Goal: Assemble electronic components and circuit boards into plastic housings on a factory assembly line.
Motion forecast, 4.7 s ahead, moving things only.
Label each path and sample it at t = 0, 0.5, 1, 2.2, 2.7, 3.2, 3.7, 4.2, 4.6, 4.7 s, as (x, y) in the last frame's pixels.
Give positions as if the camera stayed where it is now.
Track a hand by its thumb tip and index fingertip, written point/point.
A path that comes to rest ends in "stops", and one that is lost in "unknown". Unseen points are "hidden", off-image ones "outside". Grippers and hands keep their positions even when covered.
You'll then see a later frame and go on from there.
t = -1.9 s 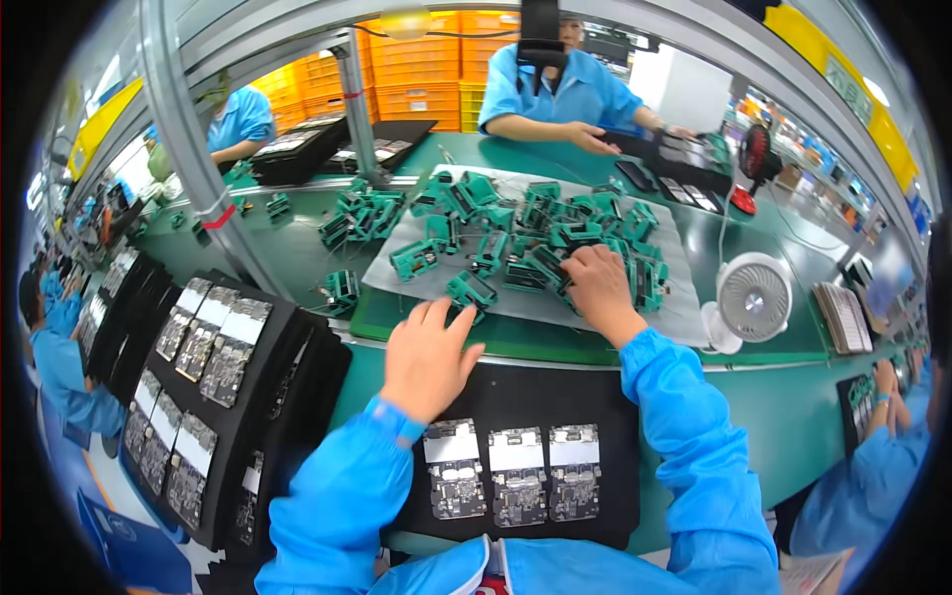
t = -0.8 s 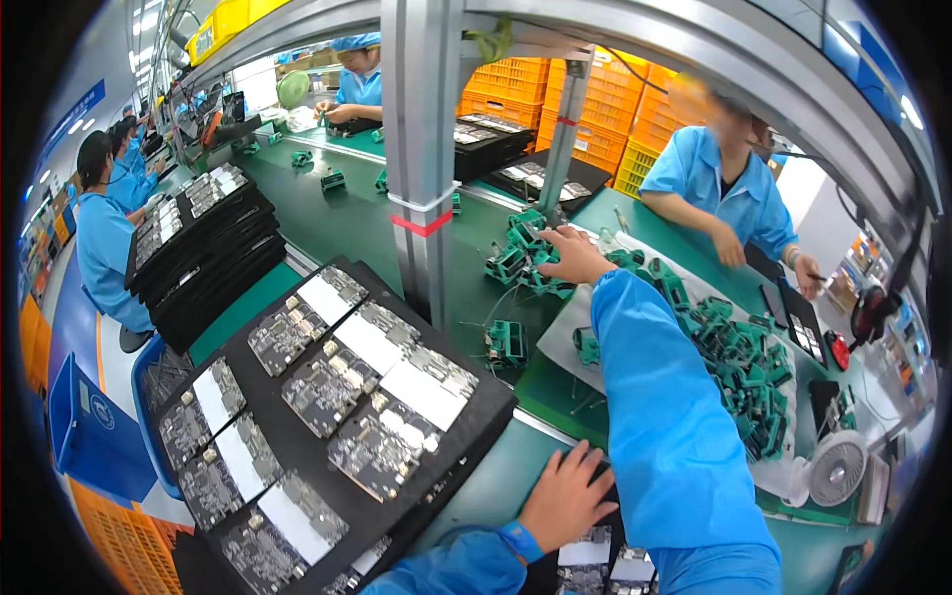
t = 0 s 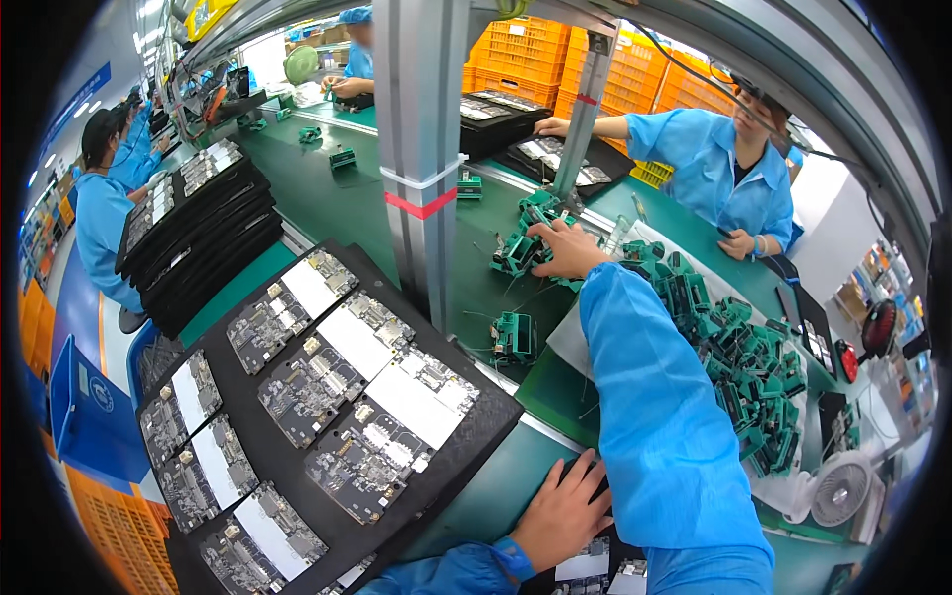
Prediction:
green plastic housing: hidden hidden hidden hidden hidden (640, 438) (672, 461) (559, 483) (582, 477) (582, 477)
green plastic housing: hidden hidden hidden hidden hidden (707, 497) (736, 508) (641, 506) (645, 506) (641, 499)
bunch of green plastic housings: (528, 250) (509, 277) (707, 407) hidden hidden hidden hidden hidden hidden hidden
green plastic housing: hidden hidden (502, 285) (525, 288) (635, 338) hidden hidden hidden hidden hidden
left hand: (609, 518)/(616, 483) (613, 518)/(622, 481) (610, 509)/(619, 476) (604, 516)/(616, 479) (599, 504)/(611, 465) (618, 480)/(641, 453) (659, 466)/(661, 453) (602, 448)/(584, 442) (637, 506)/(664, 464) (629, 508)/(658, 467)
right hand: (539, 277)/(531, 235) (538, 312)/(518, 279) (720, 436)/(706, 395) (502, 338)/(500, 296) (619, 370)/(615, 340) (692, 506)/(707, 467) (738, 493)/(758, 459) (631, 457)/(645, 453) (701, 428)/(698, 417) (700, 426)/(697, 418)

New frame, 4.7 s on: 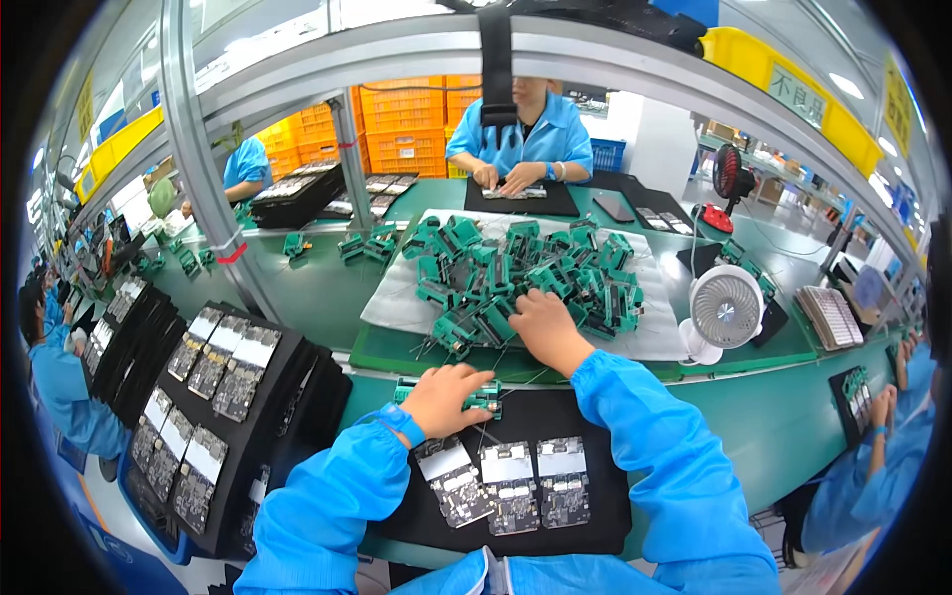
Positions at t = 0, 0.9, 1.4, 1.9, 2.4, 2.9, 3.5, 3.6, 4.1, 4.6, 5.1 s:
green plastic housing: hidden (548, 412) (546, 405) (558, 403) (544, 408) (555, 417) (568, 419) (567, 419) (570, 423) (580, 419) (562, 414)
small dark flat tool: hidden hidden (671, 485) (663, 451) (596, 434) (556, 529) (588, 499) (600, 459) (563, 457) (611, 462) (561, 499)
left hand: (486, 413)/(491, 371) (557, 392)/(550, 353) (552, 419)/(549, 374) (559, 421)/(564, 377) (548, 433)/(545, 381) (556, 444)/(559, 390) (561, 442)/(571, 381) (559, 443)/(572, 380) (547, 445)/(574, 387) (575, 443)/(561, 376) (470, 411)/(462, 365)
right hand: (522, 328)/(517, 323) (546, 389)/(542, 380) (690, 464)/(704, 450) (654, 462)/(658, 452) (595, 445)/(597, 432) (569, 531)/(557, 513) (580, 505)/(573, 484) (588, 473)/(582, 454) (580, 459)/(571, 449) (606, 468)/(606, 457) (572, 501)/(558, 486)

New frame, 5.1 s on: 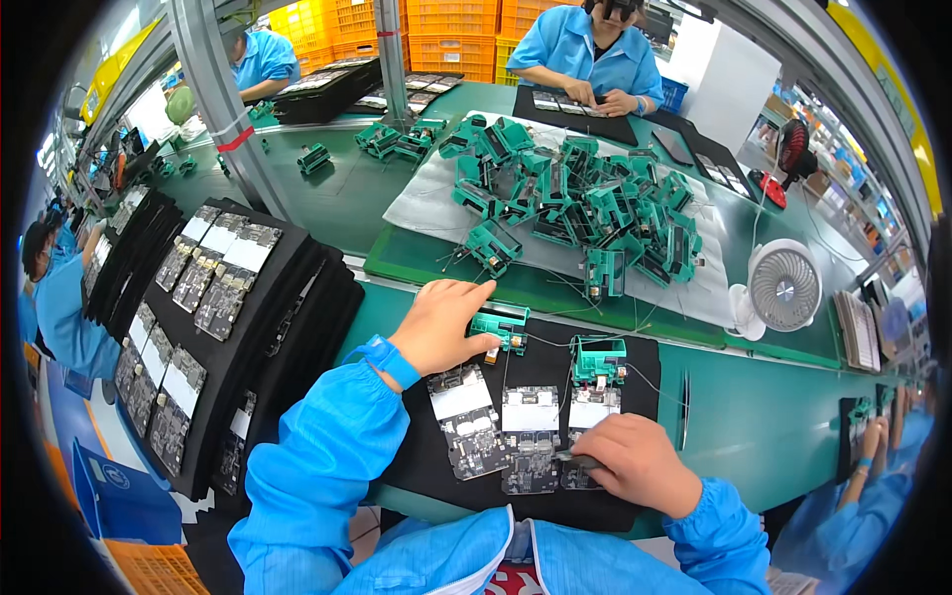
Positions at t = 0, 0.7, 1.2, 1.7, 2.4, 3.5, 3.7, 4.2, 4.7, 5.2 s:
green plastic housing: (439, 315) (439, 315) (439, 315) (439, 315) (439, 315) (441, 318) (439, 322) (448, 343) (451, 359) (453, 363)
green plastic housing: (500, 326) (534, 341) (534, 355) (542, 364) (543, 363) (529, 357) stops
small dark flat tool: (582, 461) (546, 451) (543, 475) (545, 471) hidden (583, 320) (567, 351) (522, 427) (479, 491) (478, 489)
left hand: (496, 341)/(494, 286) (534, 368)/(534, 307) (531, 390)/(537, 324) (533, 391)/(548, 333) (525, 387)/(549, 332) (432, 317)/(422, 273) (439, 336)/(425, 279) (457, 369)/(439, 315) (456, 389)/(435, 331) (458, 394)/(442, 334)
right hand: (592, 465)/(583, 447) (548, 465)/(543, 442) (543, 488)/(541, 467) (545, 485)/(540, 463) (551, 418)/(544, 401) (586, 342)/(593, 330) (582, 343)/(586, 331) (498, 501)/(489, 487) stops

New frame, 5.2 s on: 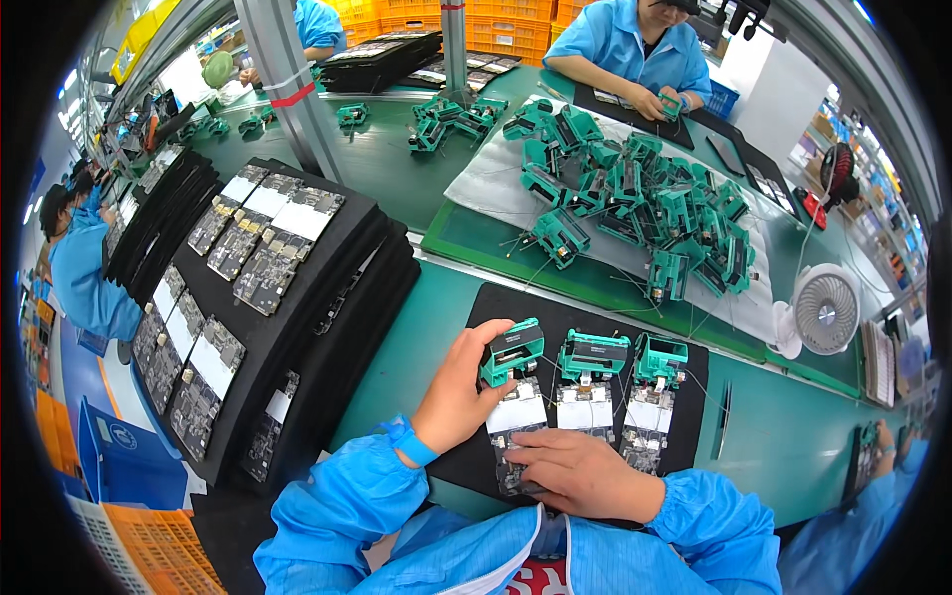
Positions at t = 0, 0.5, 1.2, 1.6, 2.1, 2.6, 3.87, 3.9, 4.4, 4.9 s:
circuit board with white label: (519, 433) (522, 437) (522, 437) (522, 437) (522, 437) (510, 451) hidden hidden hidden hidden
circuit board with white label: (585, 421) (585, 421) (585, 421) (585, 421) (585, 421) (610, 460) hidden hidden hidden hidden
circuit board with white label: (646, 431) (646, 431) (646, 431) (646, 431) (646, 431) (678, 444) hidden hidden hidden hidden
green plastic housing: (512, 353) (516, 357) (503, 351) (501, 343) (502, 340) (472, 350) hidden hidden hidden hidden
green plastic housing: (593, 356) (593, 356) (593, 356) (593, 356) (593, 356) (573, 341) hidden hidden hidden hidden
green plastic housing: (659, 360) (659, 360) (659, 360) (659, 360) (659, 360) (653, 339) hidden hidden hidden hidden
small dark flat tool: (531, 486) hidden hidden (713, 447) stops
bunch of green plastic housings: hidden hidden hidden hidden hidden hidden (675, 205) (675, 205) (642, 203) (640, 209)
left hand: (511, 385)/(504, 322) (500, 382)/(515, 322) (491, 379)/(500, 325) (496, 371)/(471, 299) (453, 336)/(444, 286) (438, 359)/(439, 313) (625, 406)/(644, 389) (623, 409)/(642, 392) (620, 419)/(641, 398) (626, 418)/(642, 401)
right hand: (537, 494)/(532, 478) (539, 409)/(529, 393) (532, 413)/(528, 398) (695, 456)/(714, 418) (639, 494)/(673, 461) (679, 499)/(717, 453) (668, 235)/(676, 159) (655, 236)/(657, 162) (655, 232)/(639, 190) (661, 244)/(644, 191)

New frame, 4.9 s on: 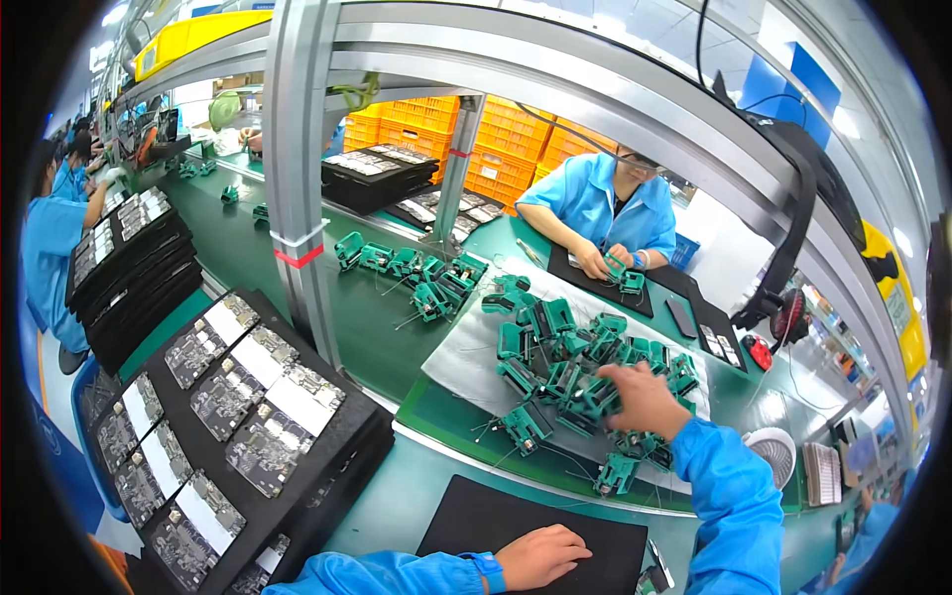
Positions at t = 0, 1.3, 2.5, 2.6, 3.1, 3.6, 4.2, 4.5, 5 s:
bunch of green plastic housings: hidden (511, 350) (508, 345) (491, 381) (483, 425) stops
bunch of green plastic housings: (437, 295) (437, 295) (437, 295) (437, 295) (442, 298) (422, 289) (577, 249) hidden hidden
left hand: (573, 569)/(587, 556) (574, 572)/(587, 559) (580, 569)/(591, 556) (581, 568)/(591, 556) (584, 565)/(589, 558) (565, 572)/(565, 572) (576, 568)/(585, 557) (578, 566)/(590, 553) (565, 575)/(558, 576)
right hand: (614, 423)/(605, 374) (626, 324)/(640, 296) (513, 379)/(500, 363) (512, 415)/(492, 397) (440, 309)/(437, 283) (418, 316)/(417, 275) (568, 273)/(587, 237) (568, 306)/(587, 295) (439, 281)/(449, 260)

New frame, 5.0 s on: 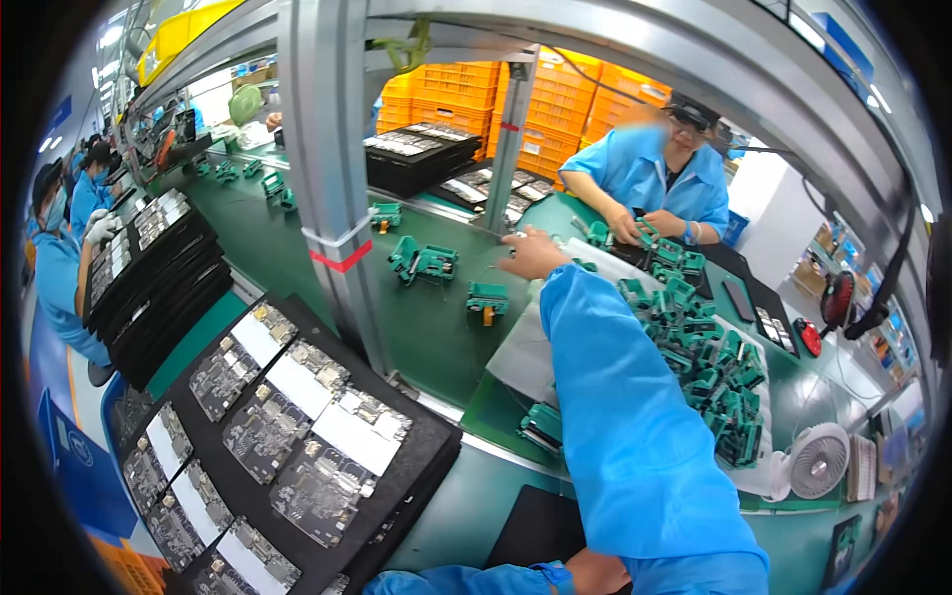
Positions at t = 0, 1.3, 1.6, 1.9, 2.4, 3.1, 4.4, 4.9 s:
green plastic housing: (486, 299) (639, 288) hidden hidden hidden hidden hidden hidden
pair of green plastic housings: (422, 262) (422, 262) (422, 262) (431, 279) (456, 269) (466, 271) (559, 425) (588, 438)
left hand: (624, 576)/(616, 577) (642, 568)/(657, 554) (645, 566)/(660, 553) (626, 570)/(635, 553) (624, 588)/(640, 573) (614, 594)/(631, 582) (638, 562)/(651, 549) (577, 478)/(593, 451)
right hand: (499, 266)/(507, 242) (631, 294)/(632, 260) (594, 307)/(590, 259) (442, 300)/(438, 250) (441, 288)/(447, 264) (447, 287)/(449, 277) (561, 464)/(558, 413) (760, 435)/(798, 390)

